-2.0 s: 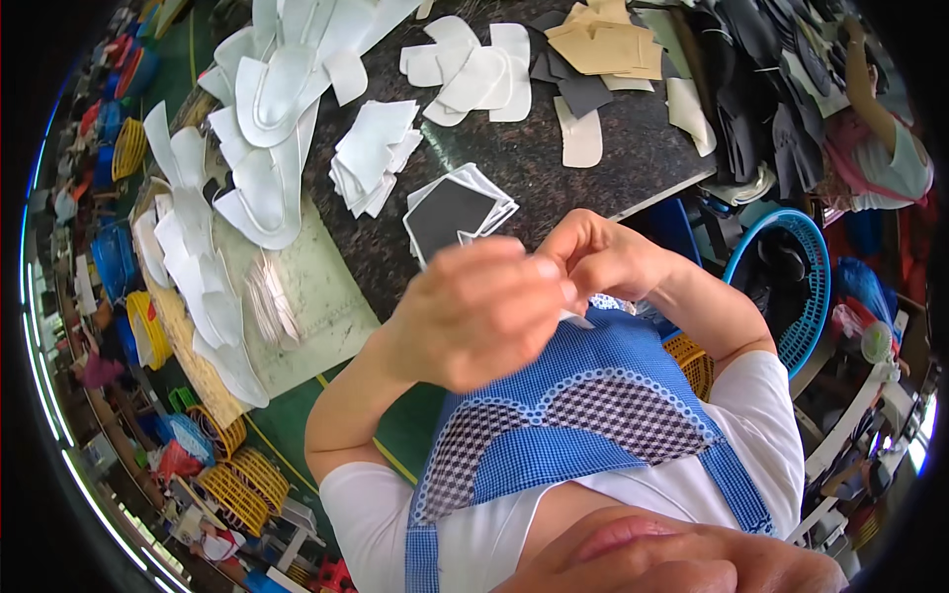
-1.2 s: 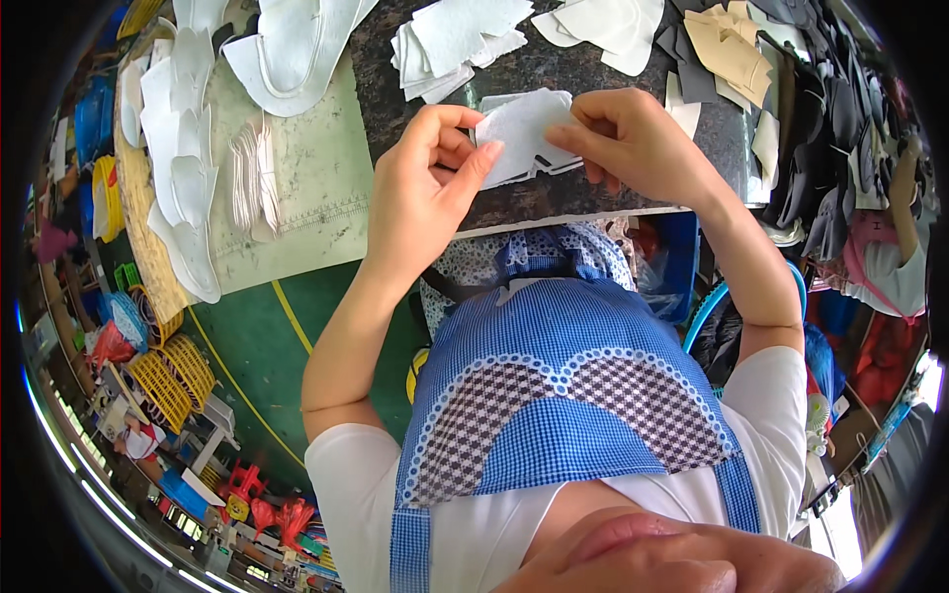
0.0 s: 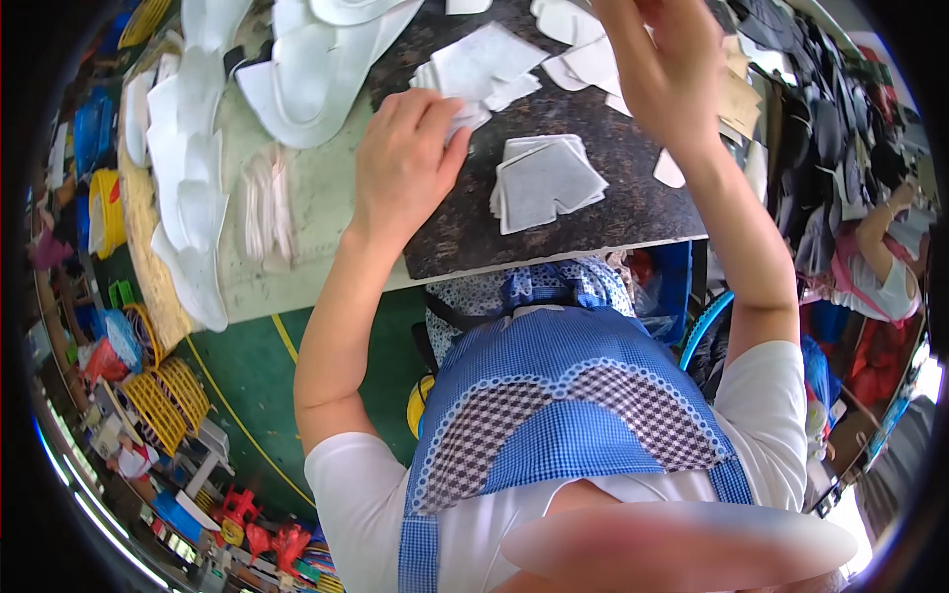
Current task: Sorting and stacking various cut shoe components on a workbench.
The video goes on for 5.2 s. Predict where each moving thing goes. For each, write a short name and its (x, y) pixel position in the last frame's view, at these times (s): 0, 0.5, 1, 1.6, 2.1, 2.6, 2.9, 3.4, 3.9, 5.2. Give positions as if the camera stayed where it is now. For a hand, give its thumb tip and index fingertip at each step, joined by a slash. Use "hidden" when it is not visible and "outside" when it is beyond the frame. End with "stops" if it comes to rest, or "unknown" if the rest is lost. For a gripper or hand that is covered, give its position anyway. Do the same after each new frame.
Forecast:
white notched fabric piece: (486, 59) (558, 180) (600, 171) stops
bunch of tan-backed pieces: (737, 86) (737, 86) (753, 74) (718, 80) stops
cream rounded piece: (669, 169) (669, 169) (669, 169) (669, 169) (669, 169) (664, 145) (628, 91) (559, 11) (570, 24) hidden
white rounded piece: hidden hidden hidden hidden hidden (744, 169) (743, 165) (748, 125) (584, 72) (586, 67)
cream notched adhesive piece: (755, 176) (755, 176) (755, 176) (755, 176) (745, 147) (718, 169) stops
left hand: (461, 131)/(459, 108) (502, 235)/(514, 221) (502, 198)/(508, 180) (649, 171)/(669, 133) (643, 172)/(663, 138) (626, 194)/(651, 178) (654, 165)/(656, 161) (562, 23)/(551, 5) (536, 16)/(551, 12) (544, 54)/(589, 23)
right hand: (592, 4)/outside (671, 150)/(679, 130) (780, 88)/(775, 89) (796, 136)/(799, 119) (753, 170)/(758, 159) (754, 197)/(773, 179) (747, 184)/(757, 176) (721, 94)/(735, 96) (597, 112)/(612, 98) (607, 92)/(615, 83)

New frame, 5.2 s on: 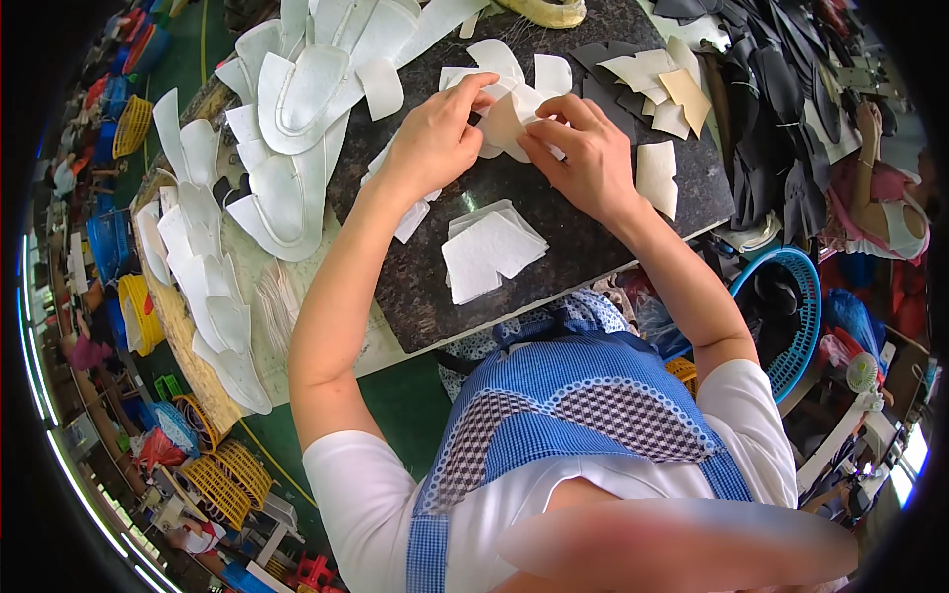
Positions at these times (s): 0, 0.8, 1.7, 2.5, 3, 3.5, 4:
bunch of tan-backed pieces: (649, 79) (649, 79) (649, 79) (669, 101) (668, 133) (682, 136) (695, 139)
dark gray notched piece: hidden hidden hidden hidden hidden (626, 88) (590, 133)
left hand: (467, 125)/(497, 79) (443, 130)/(459, 101) (497, 172)/(499, 166) (600, 226)/(607, 189) (585, 200)/(591, 167) (598, 135)/(616, 83) (582, 163)/(574, 158)
right hand: (531, 141)/(536, 130) (572, 62)/(580, 60) (629, 147)/(637, 144) (695, 118)/(681, 99) (657, 142)/(669, 118) (657, 105)/(664, 96) (678, 119)/(643, 107)

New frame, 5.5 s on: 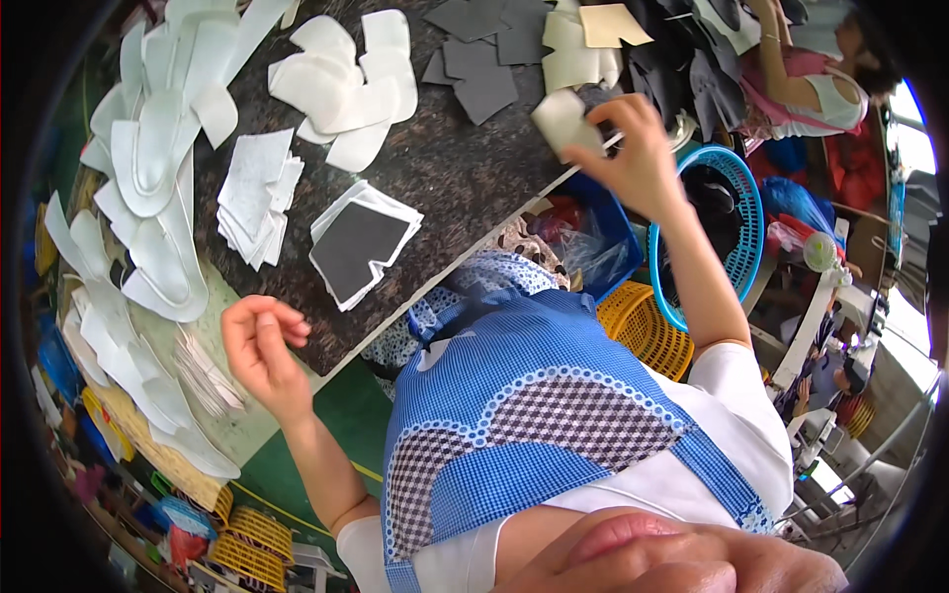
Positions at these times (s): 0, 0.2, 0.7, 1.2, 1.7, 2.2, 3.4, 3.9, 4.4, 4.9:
cream notched adhesive piece: (565, 125) (546, 136) (457, 217) (449, 262) (487, 314) (432, 340) (361, 248) (361, 248) hidden hidden
white notched fabric piece: (255, 181) (255, 181) (255, 181) (255, 181) (255, 181) (255, 181) (255, 181) (315, 225) (372, 235) (336, 215)
left hand: (267, 313)/(275, 306) (384, 271)/(402, 264) (435, 241)/(429, 239) (428, 253)/(418, 247) (462, 321)/(456, 298) (394, 353)/(389, 354) (273, 269)/(272, 281) (272, 252)/(251, 235) (356, 265)/(346, 246) (529, 130)/(515, 74)
right hand: (580, 141)/(604, 123) (546, 166)/(567, 146) (457, 243)/(459, 215) (449, 243)/(445, 242) (479, 275)/(478, 298) (519, 258)/(534, 250) (316, 178)/(353, 158) (355, 234)/(328, 230) (521, 83)/(521, 50) (495, 18)/outside

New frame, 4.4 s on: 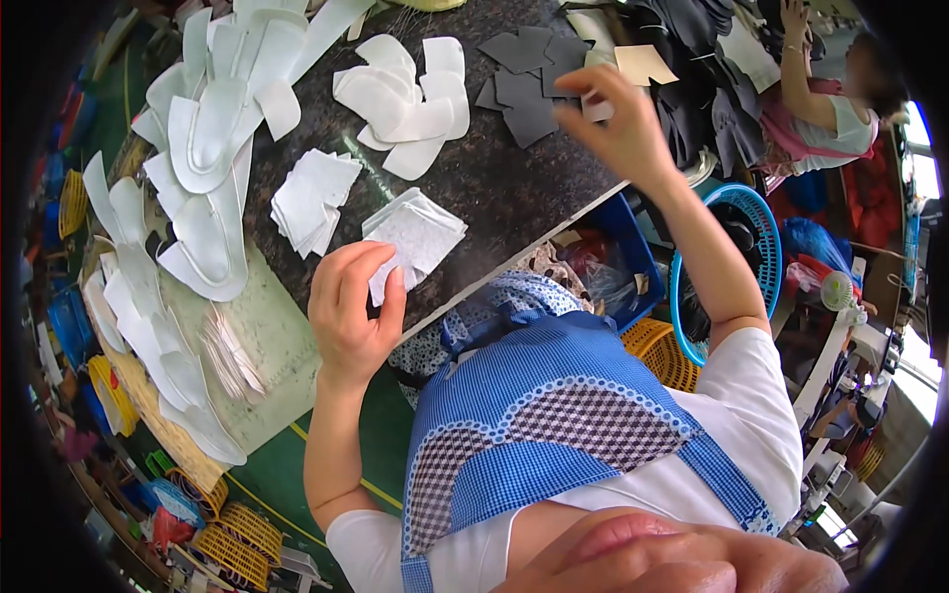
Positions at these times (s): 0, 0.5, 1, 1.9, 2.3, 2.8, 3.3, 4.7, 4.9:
white notched fabric piece: (414, 242) (380, 221) (380, 221) hidden hidden hidden hidden hidden hidden
dark gray notched piece: hidden (512, 41) outside (392, 267) (395, 254) (395, 242) stops
tan-backed notched adhesive piece: (644, 64) (644, 64) (644, 64) (644, 64) (644, 64) (643, 67) (625, 53) (522, 294) (540, 289)
left hand: (399, 264)/(394, 244) (564, 157)/(553, 105) (567, 164)/(550, 101) (392, 276)/(389, 293) (394, 259)/(385, 282) (290, 296)/(289, 288) (582, 168)/(557, 88) (516, 249)/(510, 200) (513, 274)/(515, 220)
right hand: (559, 113)/(561, 83) (537, 51)/(512, 19) outside (441, 244)/(466, 257) (432, 231)/(460, 235) (662, 66)/(660, 55) (665, 65)/(662, 53) (531, 246)/(529, 252) (528, 255)/(526, 281)

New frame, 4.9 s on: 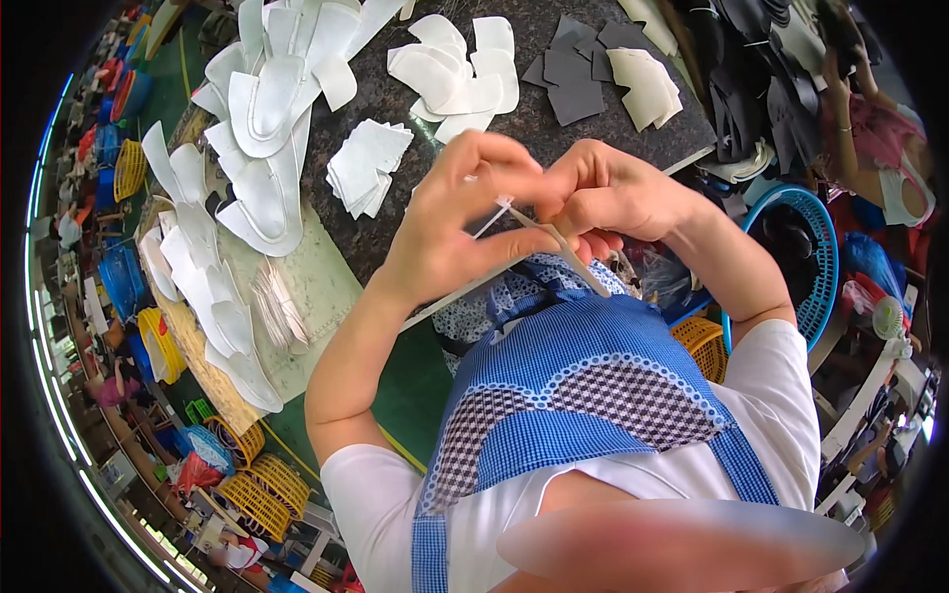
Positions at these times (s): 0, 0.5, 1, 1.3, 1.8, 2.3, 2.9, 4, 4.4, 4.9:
tan-backed notched adhesive piece: (571, 256) (467, 314) (452, 217) (456, 213) (462, 211) (462, 211) hidden hidden hidden hidden
white notched fabric piece: (368, 162) (368, 162) (368, 162) (368, 162) (355, 167) (416, 176) (497, 204) stops
left hand: (548, 242)/(549, 187) (441, 322)/(429, 326) (444, 225)/(426, 214) (451, 223)/(425, 215) (391, 220)/(378, 207) (390, 209)/(372, 194) (536, 200)/(529, 166) (597, 115)/(591, 66) (597, 112)/(585, 74) (590, 114)/(583, 63)
right hand: (563, 223)/(560, 249) (653, 264)/(661, 257) (481, 202)/(515, 208) (481, 201)/(520, 203) (390, 152)/(387, 145) (477, 165)/(449, 156) (640, 88)/(657, 37) (602, 59)/(611, 30) (605, 80)/(596, 40) (609, 77)/(610, 45)

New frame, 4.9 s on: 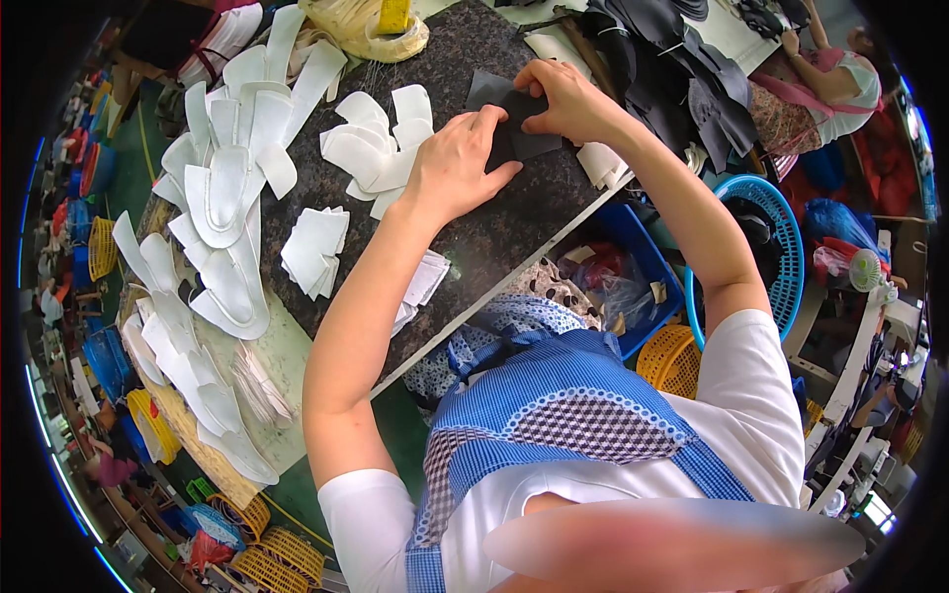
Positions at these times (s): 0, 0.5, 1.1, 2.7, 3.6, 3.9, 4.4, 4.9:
dark gray notched piece: (515, 116) (443, 280) (395, 287) (377, 287) stops
cream notched adhesive piece: hidden hidden (551, 159) (549, 160) (483, 273) (479, 326) (455, 382) (370, 314)
left hand: (515, 166)/(501, 117) (474, 289)/(443, 247) (387, 303)/(397, 332) (526, 258)/(523, 243) (483, 252)/(470, 247) (481, 290)/(472, 250) (444, 414)/(434, 425) (391, 317)/(363, 301)
right hand: (531, 124)/(527, 90) (472, 279)/(448, 229) (413, 256)/(433, 251) (573, 180)/(584, 158) (501, 243)/(495, 244) (491, 281)/(502, 295) (590, 239)/(595, 254) (423, 294)/(459, 298)

